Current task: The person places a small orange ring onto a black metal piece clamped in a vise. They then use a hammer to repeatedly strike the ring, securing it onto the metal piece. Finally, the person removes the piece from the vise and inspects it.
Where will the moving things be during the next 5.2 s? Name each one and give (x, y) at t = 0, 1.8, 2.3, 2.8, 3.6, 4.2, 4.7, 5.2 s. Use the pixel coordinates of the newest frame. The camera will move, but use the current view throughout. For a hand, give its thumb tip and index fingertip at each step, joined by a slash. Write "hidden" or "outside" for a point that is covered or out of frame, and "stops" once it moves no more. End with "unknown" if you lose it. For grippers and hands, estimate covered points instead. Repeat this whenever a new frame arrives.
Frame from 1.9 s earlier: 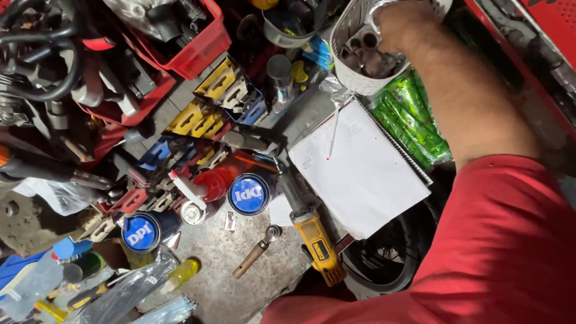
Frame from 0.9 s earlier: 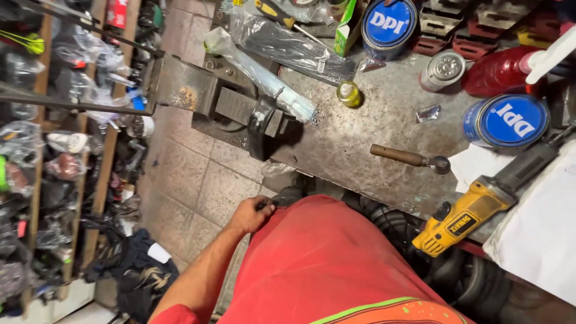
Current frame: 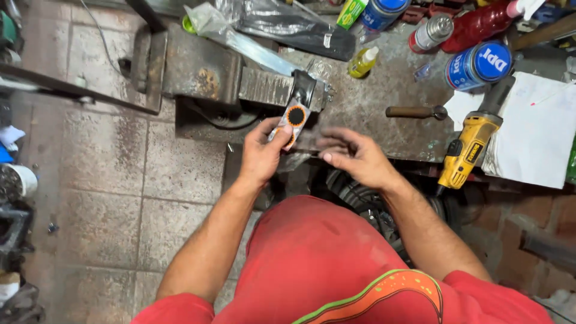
round black patch with orange rim: (296, 116) hidden hidden hidden outside outside outside outside
foil strip of tire patches: (284, 133) hidden hidden outside outside stops

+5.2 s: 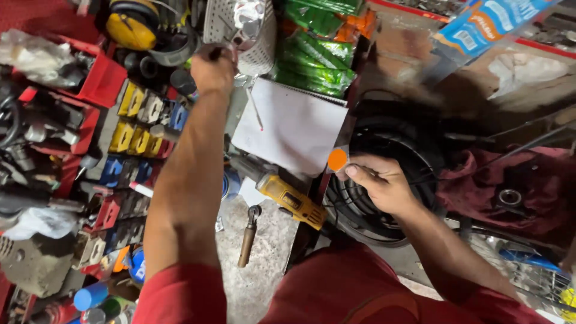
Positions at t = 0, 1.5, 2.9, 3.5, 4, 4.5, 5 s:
round black patch with orange rim: (337, 160) outside outside outside outside outside outside
left hand: (232, 44)/(226, 52) outside outside outside outside outside outside
right hand: (349, 169)/(340, 169) outside outside outside outside outside outside

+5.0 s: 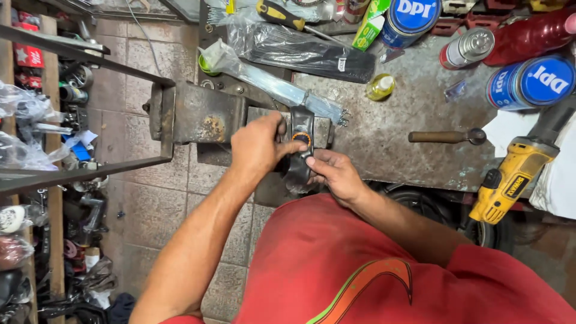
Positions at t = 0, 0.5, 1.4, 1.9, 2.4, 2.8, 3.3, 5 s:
rusty ball-headed hammer tool: (445, 137) (445, 137) (445, 137) (445, 137) (445, 137) (445, 137) hidden (248, 161)
black rubber inner tube: (301, 131) (307, 124) (300, 133) (302, 142) (305, 139) (309, 131) (310, 141) (306, 136)
left hand: (307, 147)/(283, 134) (301, 139)/(281, 130) (303, 141)/(289, 138) (307, 143)/(293, 137) (299, 135)/(285, 128) (381, 202)/(386, 176) (375, 203)/(370, 188) (275, 135)/(280, 149)
right hand: (307, 159)/(304, 160) (306, 132)/(314, 89) (306, 128)/(302, 103) (305, 129)/(301, 103) (298, 142)/(298, 102) (294, 142)/(288, 106) (294, 151)/(290, 115) (304, 149)/(310, 114)

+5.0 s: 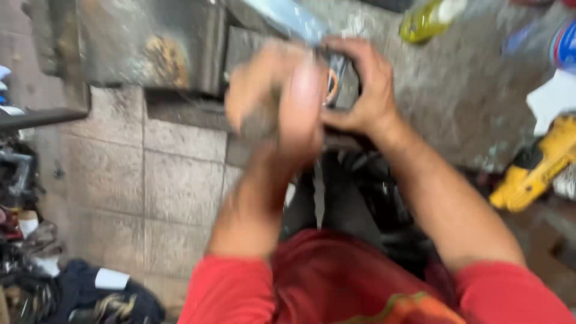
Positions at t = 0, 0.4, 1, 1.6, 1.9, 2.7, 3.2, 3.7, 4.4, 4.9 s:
rusty ball-headed hammer tool: (265, 117) (284, 94) (290, 54) outside outside outside outside outside outside outside
black rubber inner tube: (335, 76) (333, 81) (333, 64) (333, 65) (337, 68) (325, 68) (320, 80) (321, 85) (324, 82) (325, 71)
left hand: (314, 59)/(309, 94) (308, 85)/(301, 115) (293, 35)/(292, 85) (318, 16)/(306, 65) outside/(306, 34) (382, 44)/(336, 67) (385, 24)/(337, 54) (381, 25)/(335, 55) outside/(357, 21) outside/(342, 10)
right hand: (318, 99)/(333, 43) (312, 120)/(332, 47) (309, 101)/(338, 33) (311, 102)/(333, 37) (312, 104)/(337, 37) (311, 106)/(334, 41) (310, 104)/(334, 44) (311, 109)/(328, 50) (306, 102)/(329, 52) (309, 103)/(328, 45)

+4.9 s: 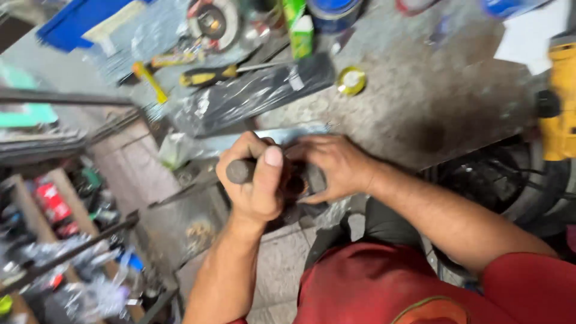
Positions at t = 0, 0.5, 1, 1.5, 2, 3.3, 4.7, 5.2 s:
rusty ball-headed hammer tool: (251, 172) (226, 211) (244, 243) (267, 240) (283, 253) (265, 270) (254, 201) (295, 178)
black rubber inner tube: (296, 178) (295, 178) (294, 173) (300, 174) (302, 166) (303, 166) (305, 178) (304, 182)
left hand: (269, 153)/(268, 171) (237, 196)/(249, 208) (230, 259)/(256, 246) (229, 243)/(245, 234) (264, 256)/(290, 250) (249, 239)/(270, 244) (259, 183)/(273, 201) (318, 168)/(303, 188)
right hand: (298, 206)/(289, 160) (301, 207)/(285, 163) (304, 206)/(288, 159) (303, 201)/(290, 157) (309, 200)/(293, 150) (309, 202)/(294, 152) (305, 206)/(294, 158) (303, 203)/(299, 162)

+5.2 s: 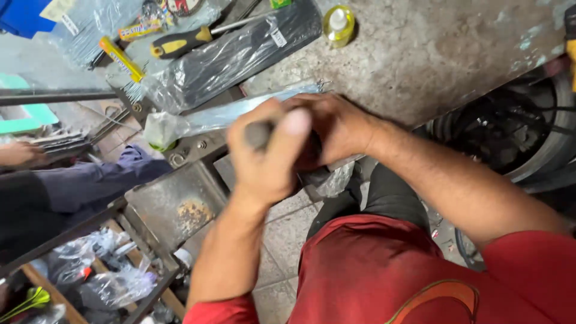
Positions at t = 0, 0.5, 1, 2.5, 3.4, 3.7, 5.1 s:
rusty ball-headed hammer tool: (265, 138) (235, 133) (213, 123) (218, 117) (247, 198) (237, 198) (226, 197)
black rubber inner tube: (286, 145) (285, 149) (281, 142) (293, 148) (292, 131) stops
left hand: (289, 123)/(278, 149) (265, 108)/(261, 136) (227, 102)/(241, 124) (211, 93)/(233, 110) (216, 180)/(222, 191) (216, 179)/(216, 185) (218, 168)/(221, 184)
right hand: (288, 168)/(280, 123) (285, 171)/(283, 130) (282, 170)/(274, 123) (296, 174)/(282, 123) (303, 167)/(279, 122) (303, 165)/(280, 118) (300, 149)/(281, 119)

